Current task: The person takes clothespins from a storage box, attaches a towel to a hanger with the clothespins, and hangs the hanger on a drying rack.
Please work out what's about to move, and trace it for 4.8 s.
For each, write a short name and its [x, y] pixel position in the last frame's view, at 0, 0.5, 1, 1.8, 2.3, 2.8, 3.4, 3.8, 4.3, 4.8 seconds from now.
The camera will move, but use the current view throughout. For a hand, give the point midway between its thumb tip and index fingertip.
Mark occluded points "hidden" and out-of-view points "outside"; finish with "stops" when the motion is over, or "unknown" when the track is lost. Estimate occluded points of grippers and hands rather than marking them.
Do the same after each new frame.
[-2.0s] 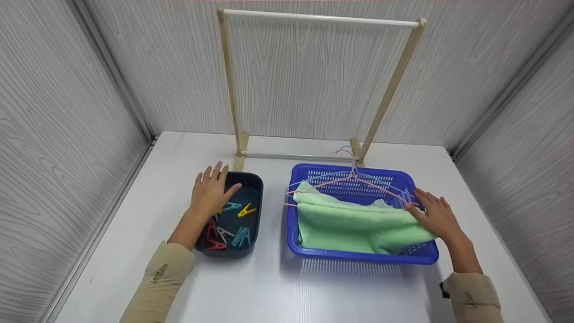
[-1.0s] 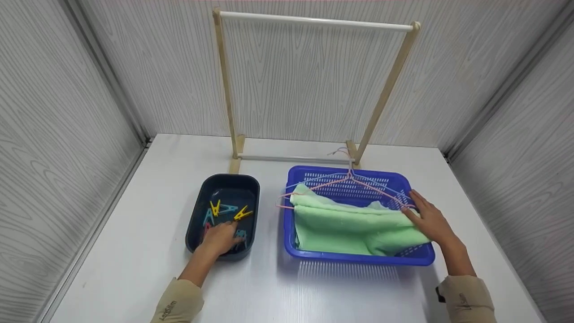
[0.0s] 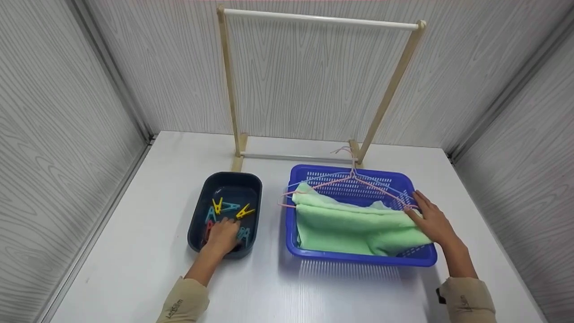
light blue clothespin: [240, 232] [242, 231] [242, 230] [239, 222] [238, 221] stops
left hand: [236, 229] [237, 227] [239, 224] [240, 217] [240, 216] stops

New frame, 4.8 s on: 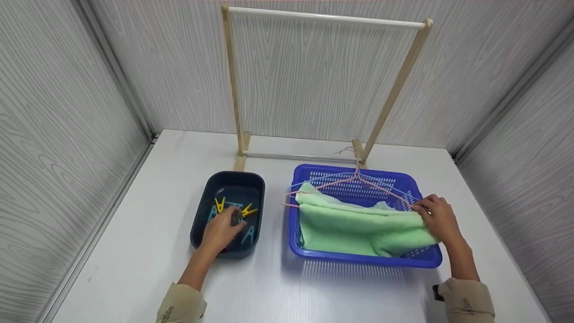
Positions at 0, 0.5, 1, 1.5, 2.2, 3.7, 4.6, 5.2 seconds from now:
pink wire hanger: [358, 178] [369, 172] [384, 180] [390, 186] [392, 190] [397, 185] [393, 174] [390, 169]
green towel: [364, 230] [366, 229] [367, 229] [369, 229] [369, 229] [371, 228] [368, 222] [368, 217]
light blue clothespin: [238, 218] [238, 217] [238, 218] [236, 219] [236, 219] [236, 214] [237, 207] [238, 203]
left hand: [240, 213] [240, 213] [240, 214] [239, 214] [239, 214] [238, 209] [240, 203] [240, 198]
right hand: [410, 203] [421, 199] [434, 207] [437, 215] [440, 216] [448, 210] [452, 200] [451, 195]

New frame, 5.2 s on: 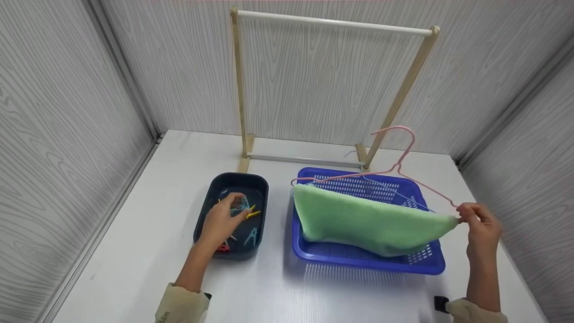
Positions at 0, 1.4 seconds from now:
pink wire hanger: [395, 173] [393, 151]
green towel: [371, 222] [364, 207]
light blue clothespin: [242, 204] [251, 181]
left hand: [244, 200] [247, 175]
right hand: [456, 201] [456, 185]

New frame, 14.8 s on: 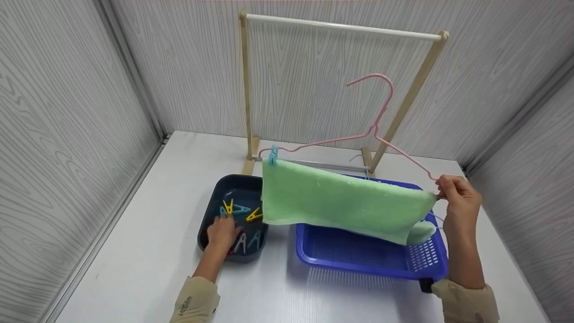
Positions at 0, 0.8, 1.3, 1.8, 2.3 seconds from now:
red clothespin: [237, 230] hidden hidden [238, 209] [241, 202]
left hand: [233, 219] [238, 218] [237, 213] [239, 205] [243, 193]

